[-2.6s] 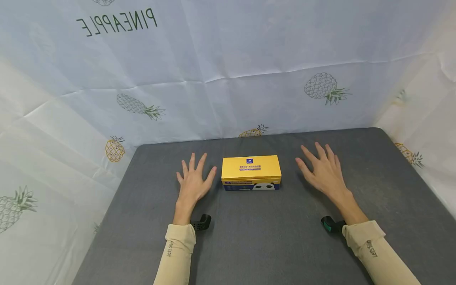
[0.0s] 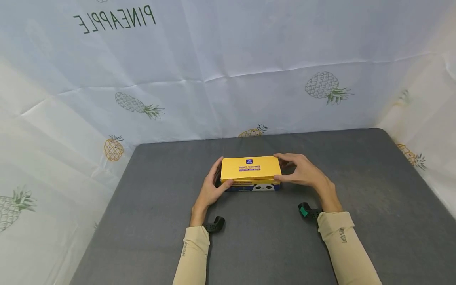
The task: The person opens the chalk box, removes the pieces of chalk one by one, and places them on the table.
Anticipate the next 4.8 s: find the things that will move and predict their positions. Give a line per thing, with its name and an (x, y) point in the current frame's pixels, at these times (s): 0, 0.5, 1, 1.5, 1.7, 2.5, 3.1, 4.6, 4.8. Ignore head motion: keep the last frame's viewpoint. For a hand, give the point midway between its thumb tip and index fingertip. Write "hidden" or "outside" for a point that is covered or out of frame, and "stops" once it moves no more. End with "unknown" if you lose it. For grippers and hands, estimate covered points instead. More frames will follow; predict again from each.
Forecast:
left hand: (227, 169) (227, 169) (227, 170) (225, 172) (226, 174) (227, 168) (229, 167) (237, 158) (229, 158)
right hand: (274, 168) (275, 164) (278, 168) (280, 170) (280, 165) (277, 156) (273, 166) stops

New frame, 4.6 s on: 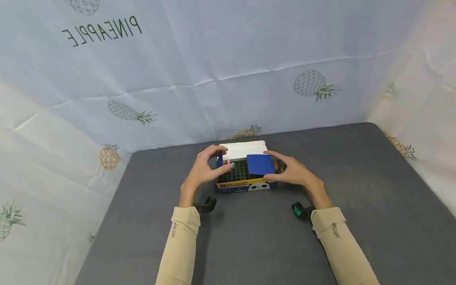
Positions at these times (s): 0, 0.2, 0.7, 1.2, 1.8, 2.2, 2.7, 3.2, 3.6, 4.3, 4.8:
left hand: (229, 159) (221, 159) (210, 172) (223, 170) stops
right hand: (265, 166) (265, 167) (266, 166) (266, 166) (265, 165) (266, 165) (257, 161) (250, 161) (257, 156) (290, 154) (286, 170)

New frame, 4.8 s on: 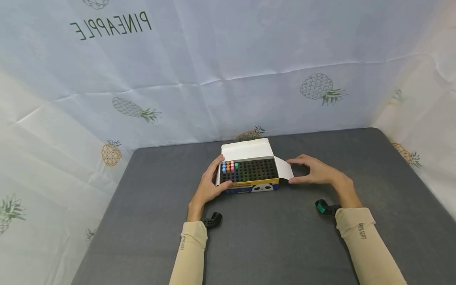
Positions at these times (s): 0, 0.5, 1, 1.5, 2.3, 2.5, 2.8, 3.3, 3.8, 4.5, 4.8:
green chalk stick: (237, 166) (237, 166) (237, 166) (237, 166) (237, 166) (237, 166) (236, 164) (236, 164) (237, 160) (248, 171) (254, 178)
right hand: (290, 173) (289, 169) (285, 157) (244, 159) (237, 167) (236, 168) (235, 166) (234, 165) (236, 155) (248, 168) (253, 175)

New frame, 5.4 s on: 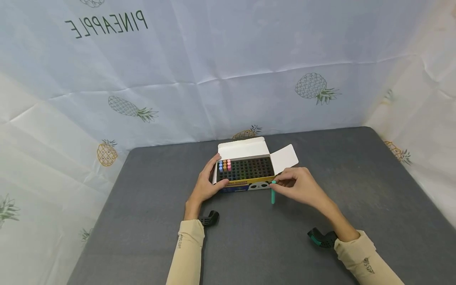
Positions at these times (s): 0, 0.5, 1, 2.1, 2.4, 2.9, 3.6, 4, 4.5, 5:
green chalk stick: (274, 192) (297, 197) stops
right hand: (273, 189) (296, 192) (299, 188) (297, 189) (297, 188) (299, 183) (304, 161) (284, 158) (253, 161) (232, 164)

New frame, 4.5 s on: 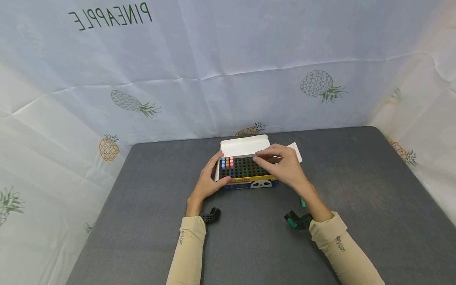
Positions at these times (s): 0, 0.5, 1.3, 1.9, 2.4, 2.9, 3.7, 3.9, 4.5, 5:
pink chalk stick: (232, 165) (232, 165) (232, 165) (231, 164) (230, 163) (231, 159) (238, 174) (241, 178) (257, 187) (281, 189)
right hand: (256, 159) (235, 162) (231, 168) (230, 164) (228, 162) (230, 154) (238, 170) (240, 174) (258, 184) (282, 185)

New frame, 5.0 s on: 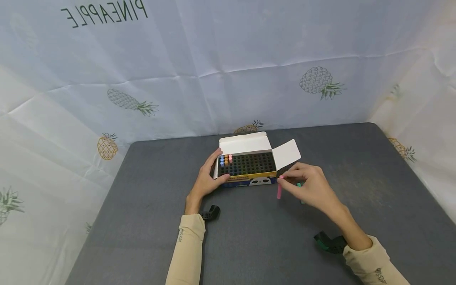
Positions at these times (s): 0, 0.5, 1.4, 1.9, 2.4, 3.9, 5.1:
pink chalk stick: (280, 188) (302, 191) (307, 190) stops
right hand: (282, 184) (304, 185) (306, 181) (305, 183) (306, 181) (305, 154) (243, 161)

